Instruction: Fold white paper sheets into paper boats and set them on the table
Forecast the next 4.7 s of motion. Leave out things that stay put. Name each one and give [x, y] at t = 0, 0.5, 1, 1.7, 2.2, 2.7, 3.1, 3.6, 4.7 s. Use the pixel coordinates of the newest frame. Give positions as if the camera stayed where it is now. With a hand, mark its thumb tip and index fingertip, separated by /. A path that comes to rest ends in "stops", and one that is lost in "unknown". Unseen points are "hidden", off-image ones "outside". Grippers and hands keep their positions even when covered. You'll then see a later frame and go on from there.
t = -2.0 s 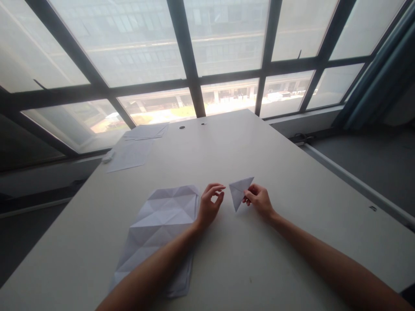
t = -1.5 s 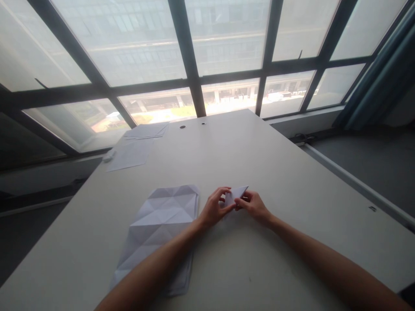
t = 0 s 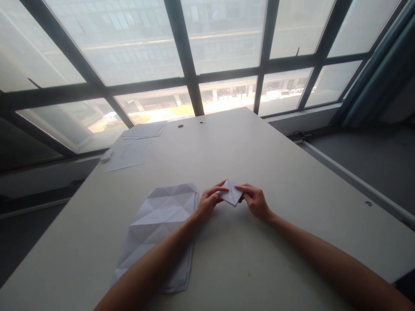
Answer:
white folded paper boat: [231, 194] [230, 194] [230, 193] [233, 208] [233, 215] [229, 197] [227, 196] [224, 192] [233, 214]
left hand: [223, 193]/[228, 191] [231, 198]/[225, 183] [234, 201]/[229, 198] [234, 204]/[230, 209] [235, 202]/[226, 211] [223, 190]/[224, 198] [226, 192]/[228, 198] [220, 188]/[224, 190] [235, 205]/[228, 211]
right hand: [241, 192]/[234, 188] [235, 198]/[236, 179] [233, 200]/[235, 199] [235, 198]/[240, 206] [234, 202]/[240, 209] [231, 205]/[231, 187] [231, 201]/[233, 204] stops

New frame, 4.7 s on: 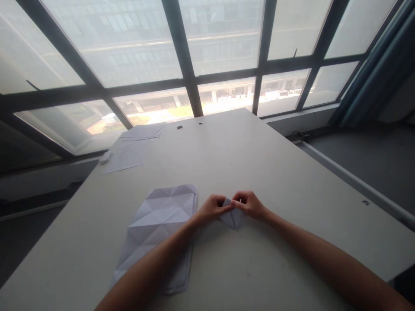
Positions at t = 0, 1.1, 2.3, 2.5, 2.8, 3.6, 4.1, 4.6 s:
white folded paper boat: [231, 214] [231, 212] [235, 185] [236, 186] [238, 198] [226, 203] [221, 204] [222, 205]
left hand: [234, 206]/[227, 212] [230, 197]/[225, 209] [213, 185]/[216, 185] [216, 186]/[218, 189] [227, 199]/[230, 187] [228, 198]/[231, 199] [229, 202]/[228, 198] [215, 187]/[216, 188]
right hand: [232, 202]/[233, 204] [234, 199]/[236, 203] [257, 177]/[255, 180] [258, 176]/[257, 179] [255, 178]/[255, 180] [229, 203]/[234, 212] [227, 206]/[234, 214] [228, 212]/[237, 214]

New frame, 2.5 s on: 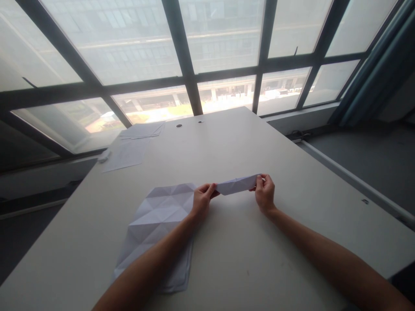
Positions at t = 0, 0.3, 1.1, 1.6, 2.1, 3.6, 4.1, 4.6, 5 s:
white folded paper boat: [236, 185] [238, 196] [227, 201] [221, 203] [222, 204] [222, 208] [221, 201] [217, 194] [219, 191]
left hand: [216, 185]/[219, 187] [227, 198]/[230, 186] [229, 197]/[232, 198] [230, 200]/[229, 197] [215, 185]/[216, 187] [226, 197]/[225, 201] [222, 192]/[223, 197] unknown
right hand: [258, 175]/[258, 178] [256, 177]/[255, 179] [229, 201]/[234, 210] [227, 205]/[235, 213] [228, 210]/[238, 213] [226, 208]/[237, 212] [228, 207]/[237, 213] [227, 206]/[231, 215] [232, 201]/[237, 211]

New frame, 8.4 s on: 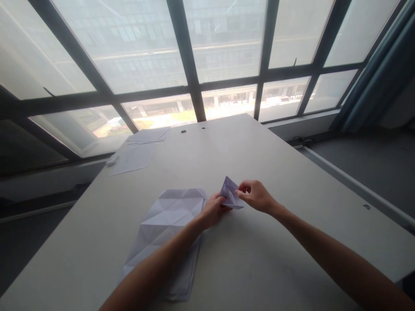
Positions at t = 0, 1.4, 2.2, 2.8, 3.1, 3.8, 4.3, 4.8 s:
white folded paper boat: [231, 194] [236, 173] [235, 157] stops
creased white paper sheet: [167, 234] [167, 234] [167, 234] [167, 234] [167, 234] [167, 234] [167, 234] [178, 234]
left hand: [229, 200]/[232, 195] [217, 188]/[218, 185] [219, 190]/[220, 188] [220, 190]/[220, 187] [220, 191]/[220, 187] [221, 192]/[223, 190] [239, 224]/[231, 231] [223, 230]/[218, 234]
right hand: [236, 191]/[239, 194] [240, 174]/[241, 176] [241, 147]/[244, 146] [237, 171]/[242, 166] [235, 169]/[240, 166] [238, 169]/[240, 170] [206, 191]/[207, 186] [212, 183]/[214, 185]

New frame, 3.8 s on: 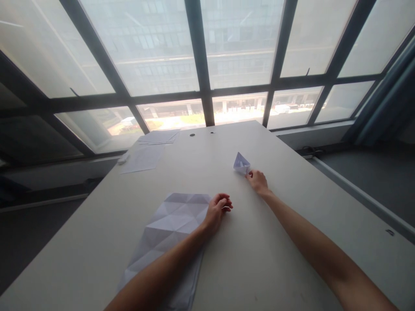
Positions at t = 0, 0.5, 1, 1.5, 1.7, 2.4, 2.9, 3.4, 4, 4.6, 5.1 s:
creased white paper sheet: [171, 239] [171, 239] [183, 239] [249, 236] [249, 239] [248, 237] [248, 237] [248, 237] [250, 236] [247, 230] [249, 227]
left hand: [228, 200]/[229, 198] [245, 236]/[236, 243] [228, 242]/[223, 245] [241, 211]/[246, 201] [240, 209]/[244, 198] [232, 221]/[233, 205] [236, 235]/[236, 208] [236, 233]/[236, 208] [237, 237]/[236, 210] [235, 225]/[236, 212] [232, 218]/[235, 214]
right hand: [246, 176]/[247, 177] [212, 197]/[213, 191] [219, 190]/[220, 191] [258, 185]/[257, 185] [262, 187]/[260, 182] [253, 216]/[247, 203] [254, 212]/[249, 200] [253, 224]/[248, 204] [254, 222]/[249, 203] [255, 222]/[249, 205] [256, 214]/[250, 210]

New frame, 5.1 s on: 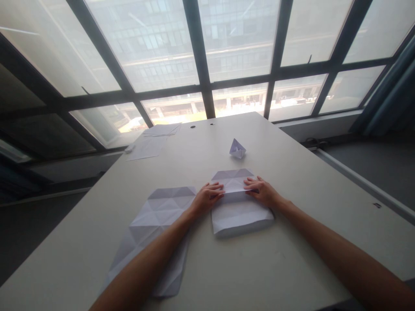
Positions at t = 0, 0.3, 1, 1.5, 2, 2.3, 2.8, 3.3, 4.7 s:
creased white paper sheet: [239, 202] [237, 200] [232, 192] [234, 191] [233, 202] [236, 203] [236, 203] [236, 203] [241, 197]
left hand: [224, 195]/[227, 193] [223, 194]/[224, 189] [212, 182]/[208, 191] [215, 184]/[212, 172] [236, 210]/[234, 190] [235, 209]/[238, 190] [235, 206]/[234, 188] unknown
right hand: [247, 192]/[242, 189] [248, 189]/[244, 189] [250, 181]/[251, 182] [248, 183]/[249, 174] [246, 192]/[244, 173] [229, 206]/[227, 188] [236, 197]/[237, 182] [244, 190]/[247, 178] [253, 183]/[252, 173]

